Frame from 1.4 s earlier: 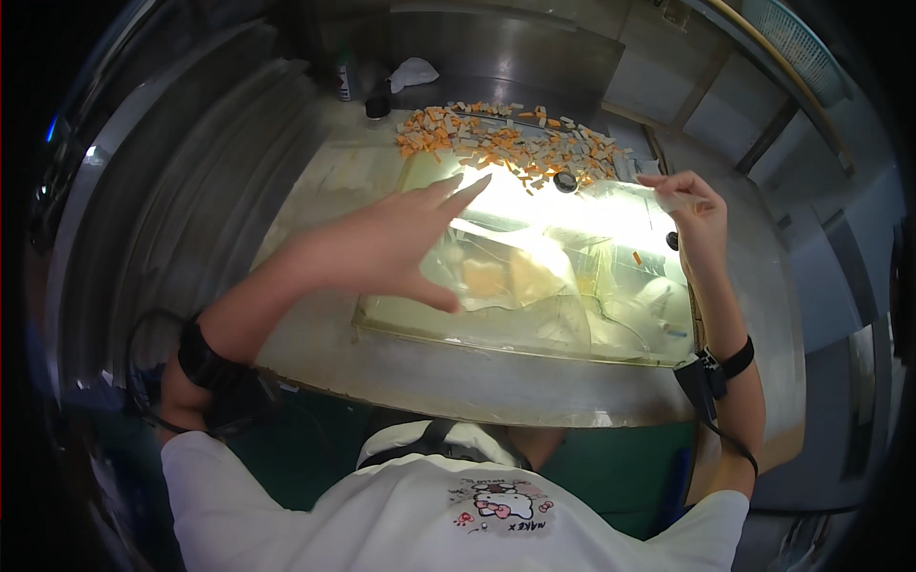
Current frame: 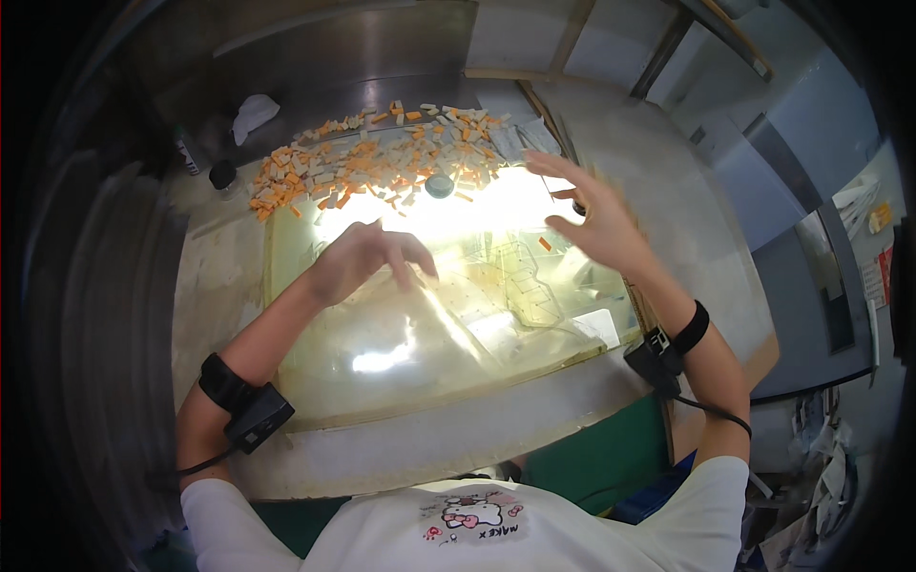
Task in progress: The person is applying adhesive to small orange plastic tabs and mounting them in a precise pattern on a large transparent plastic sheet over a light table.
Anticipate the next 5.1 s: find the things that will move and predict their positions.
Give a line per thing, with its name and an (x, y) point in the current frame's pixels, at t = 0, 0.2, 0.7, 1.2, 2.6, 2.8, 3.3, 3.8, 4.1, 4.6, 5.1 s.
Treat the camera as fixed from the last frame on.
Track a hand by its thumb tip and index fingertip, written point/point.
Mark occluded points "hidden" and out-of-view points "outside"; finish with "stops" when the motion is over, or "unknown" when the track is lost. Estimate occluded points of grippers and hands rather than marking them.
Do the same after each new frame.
thin wooden brush: (540, 172) (540, 172) (540, 172) (540, 172) (540, 172) (540, 172) (540, 172) (540, 172) (553, 158) (531, 208) (514, 156)
large transparent plastic sheet: (451, 297) (439, 304) (423, 311) stops
left hand: (393, 235)/(411, 276) (434, 319)/(405, 318) (429, 364)/(438, 344) (440, 365)/(405, 343) (433, 379)/(465, 340) (436, 378)/(464, 341) (438, 374)/(464, 339) (445, 369)/(472, 337) (449, 371)/(475, 340) (443, 367)/(469, 339) (450, 370)/(474, 342)
right hand: (550, 215)/(532, 174) (552, 172)/(541, 148) (488, 171)/(497, 167) (494, 174)/(495, 171) (548, 308)/(540, 299) (552, 313)/(541, 302) (571, 318)/(558, 308) (543, 147)/(532, 142) (543, 143)/(539, 136) (476, 176)/(471, 167) (468, 172)/(472, 169)

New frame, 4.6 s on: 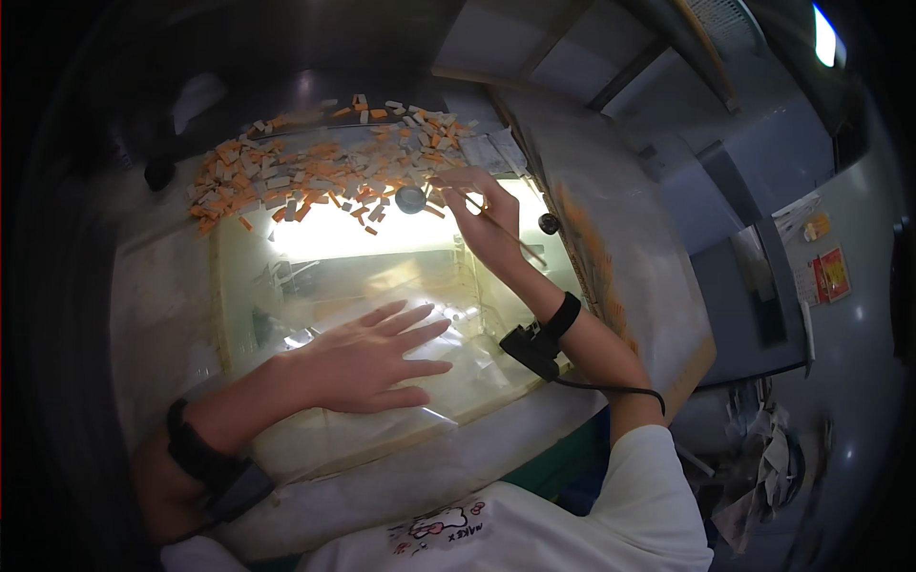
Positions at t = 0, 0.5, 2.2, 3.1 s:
thin wooden brush: (504, 230) (478, 173) (562, 272) (555, 267)
left hand: (426, 401)/(442, 366) (431, 403)/(447, 369) (402, 412)/(436, 371) unknown
right hand: (445, 191)/(441, 180) (434, 183)/(438, 181) (491, 277)/(510, 306) (493, 271)/(522, 289)

